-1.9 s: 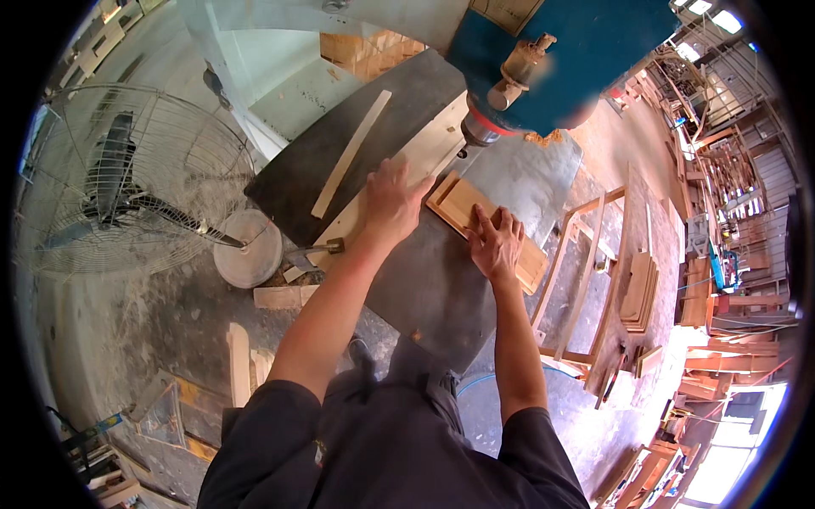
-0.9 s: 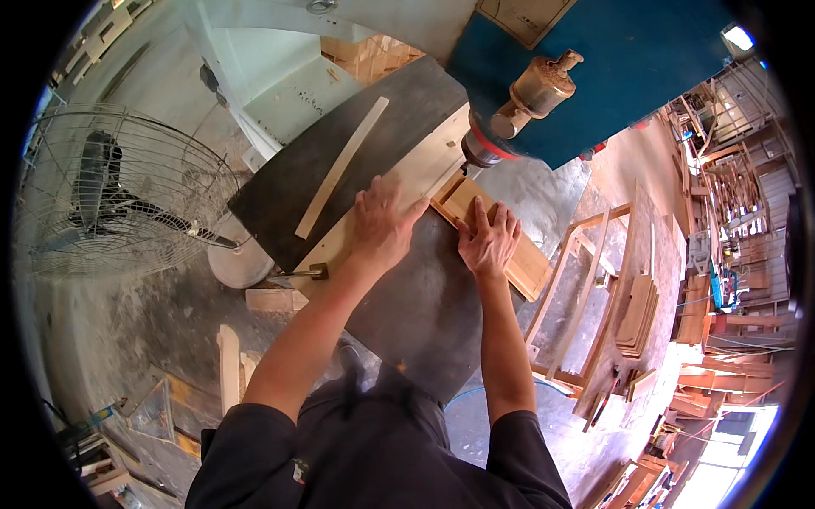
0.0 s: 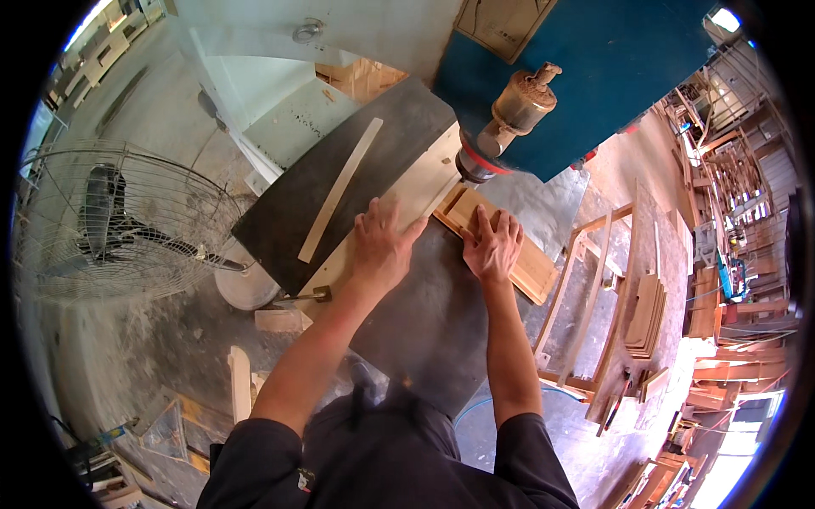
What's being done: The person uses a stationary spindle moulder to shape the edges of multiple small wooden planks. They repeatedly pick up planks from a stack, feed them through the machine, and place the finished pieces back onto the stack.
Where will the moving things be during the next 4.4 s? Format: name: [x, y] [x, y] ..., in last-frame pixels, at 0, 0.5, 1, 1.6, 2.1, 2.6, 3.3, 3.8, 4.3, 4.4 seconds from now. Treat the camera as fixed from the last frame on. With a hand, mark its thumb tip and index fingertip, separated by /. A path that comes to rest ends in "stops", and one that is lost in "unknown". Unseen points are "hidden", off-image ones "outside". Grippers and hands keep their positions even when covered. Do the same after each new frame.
grooved wooden plank: [497, 243] [498, 241] [499, 241] [500, 238] [502, 238] [502, 236] [504, 232] stops
right hand: [467, 234]/[480, 206] [467, 233]/[481, 204] [467, 229]/[483, 203] [468, 226]/[484, 201] [472, 223]/[486, 198] [474, 220]/[487, 196] [475, 218]/[490, 193] stops

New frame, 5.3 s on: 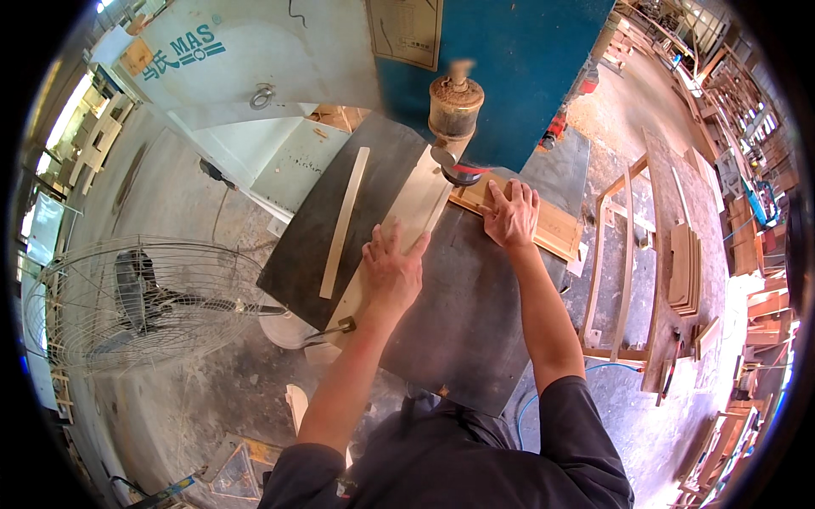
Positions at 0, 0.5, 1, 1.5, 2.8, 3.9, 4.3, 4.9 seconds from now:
grooved wooden plank: [518, 215] [520, 211] [520, 207] [537, 250] [505, 318] [547, 394] [563, 395] [630, 371]
thin wooden strip with dark marks: [430, 221] [430, 221] [430, 221] [430, 221] [396, 290] [334, 228] [316, 255] [316, 255]
right hand: [484, 210]/[491, 182] [485, 206]/[493, 179] [488, 199]/[495, 174] [507, 240]/[516, 213] [483, 317]/[485, 286] [520, 396]/[531, 375] [560, 420]/[580, 393] [651, 370]/[642, 375]

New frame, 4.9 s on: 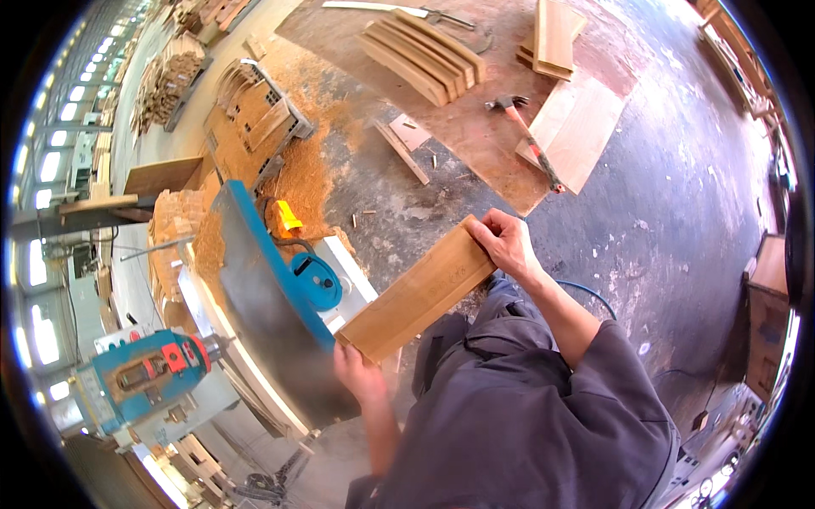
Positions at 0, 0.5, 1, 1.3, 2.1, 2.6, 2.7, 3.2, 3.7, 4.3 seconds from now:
grooved wooden plank: [418, 290] [434, 218] [548, 75] [560, 48] [555, 28] stops
plain wooden plank: [554, 33] [554, 33] [554, 33] [554, 33] [455, 21] [335, 270] [340, 315] [318, 346] [308, 353] [308, 340]
thin wooden strip with dark marks: [265, 414] [265, 414] [265, 414] [265, 414] [265, 414] [265, 414] [265, 414] [265, 414] [267, 410] [242, 405]
left hand: [346, 342]/[343, 327] [373, 277]/[368, 259] [394, 255]/[393, 241] [374, 269]/[372, 259] [406, 306]/[402, 297] [345, 283]/[331, 269] [351, 330]/[330, 313] [336, 382]/[335, 376] [279, 412]/[274, 413] [267, 413]/[252, 411]
right hand: [472, 226]/[479, 232] [457, 246]/[448, 219] [559, 85]/[561, 74] [571, 57]/[572, 54] [481, 30]/[490, 30] [412, 258]/[376, 248] [407, 303]/[358, 292] [334, 353]/[308, 353] [321, 361]/[298, 356] [322, 349]/[297, 344]

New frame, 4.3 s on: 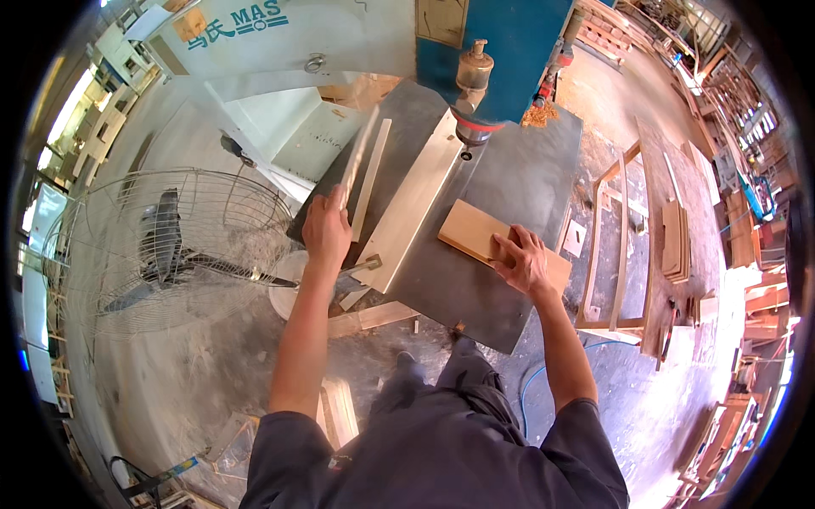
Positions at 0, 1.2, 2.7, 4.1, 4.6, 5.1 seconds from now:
plain wooden plank: [504, 247] [499, 248] [494, 224] [513, 203] stops
thin wooden strip with dark marks: [350, 172] [414, 233] [344, 217] stops
left hand: [344, 215]/[339, 189] [403, 260]/[401, 248] [493, 248]/[493, 226] [512, 211]/[515, 191] stops
right hand: [497, 265]/[497, 236] [487, 260]/[491, 232] [507, 252]/[510, 224] unknown

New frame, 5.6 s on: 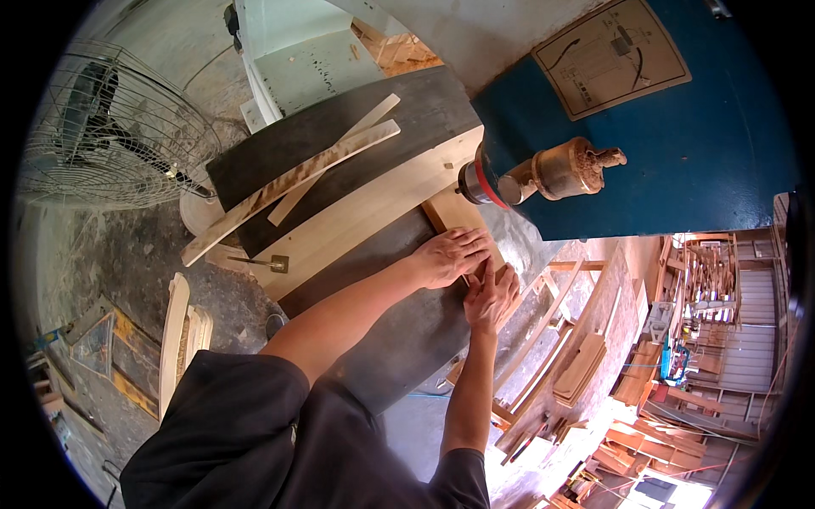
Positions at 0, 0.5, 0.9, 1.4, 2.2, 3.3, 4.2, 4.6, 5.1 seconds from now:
plain wooden plank: [471, 248] [475, 246] [478, 243] [481, 240] [485, 237] [486, 236] [489, 234] stops
left hand: [471, 268]/[486, 250] [472, 264]/[489, 246] [477, 262]/[492, 245] [481, 258]/[496, 242] [485, 255]/[500, 241] [487, 249]/[503, 239] stops
right hand: [475, 277]/[491, 255] [478, 273]/[495, 251] [481, 271]/[497, 251] [482, 266]/[500, 248] [486, 264]/[504, 245] [489, 261]/[506, 243] stops

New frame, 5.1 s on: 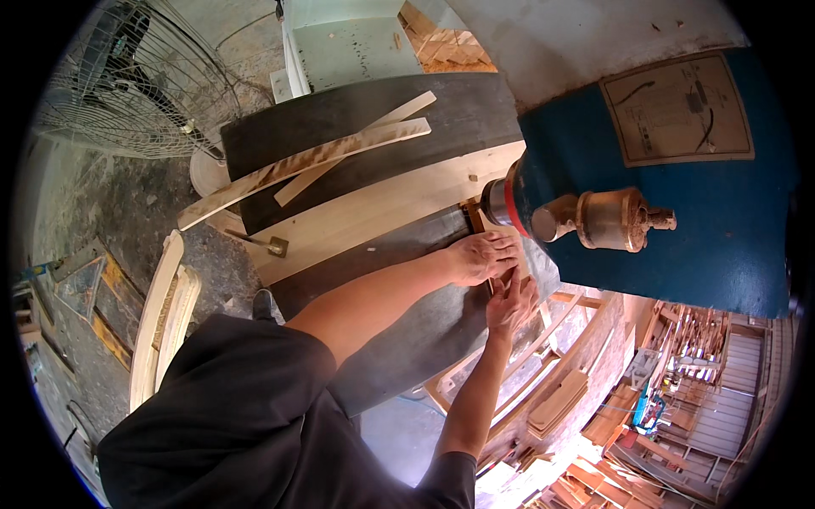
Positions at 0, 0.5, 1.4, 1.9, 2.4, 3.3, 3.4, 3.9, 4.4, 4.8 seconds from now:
plain wooden plank: [502, 253] [507, 260] [435, 289] [444, 276] [448, 278] [468, 266] [469, 266] [472, 265] [475, 265] [478, 265]
left hand: [497, 268]/[514, 260] [499, 278]/[518, 269] [426, 327]/[447, 316] [436, 309]/[462, 299] [437, 312]/[465, 295] [460, 299]/[485, 276] [461, 298]/[486, 275] [463, 298]/[488, 275] [467, 296]/[492, 273] [470, 295]/[495, 271]
right hand: [496, 280]/[517, 266] [500, 291]/[521, 275] [427, 339]/[458, 321] [438, 323]/[467, 307] [442, 321]/[471, 304] [463, 308]/[489, 294] [463, 307]/[490, 293] [466, 307]/[492, 293] [470, 306]/[495, 291] [476, 306]/[498, 291]

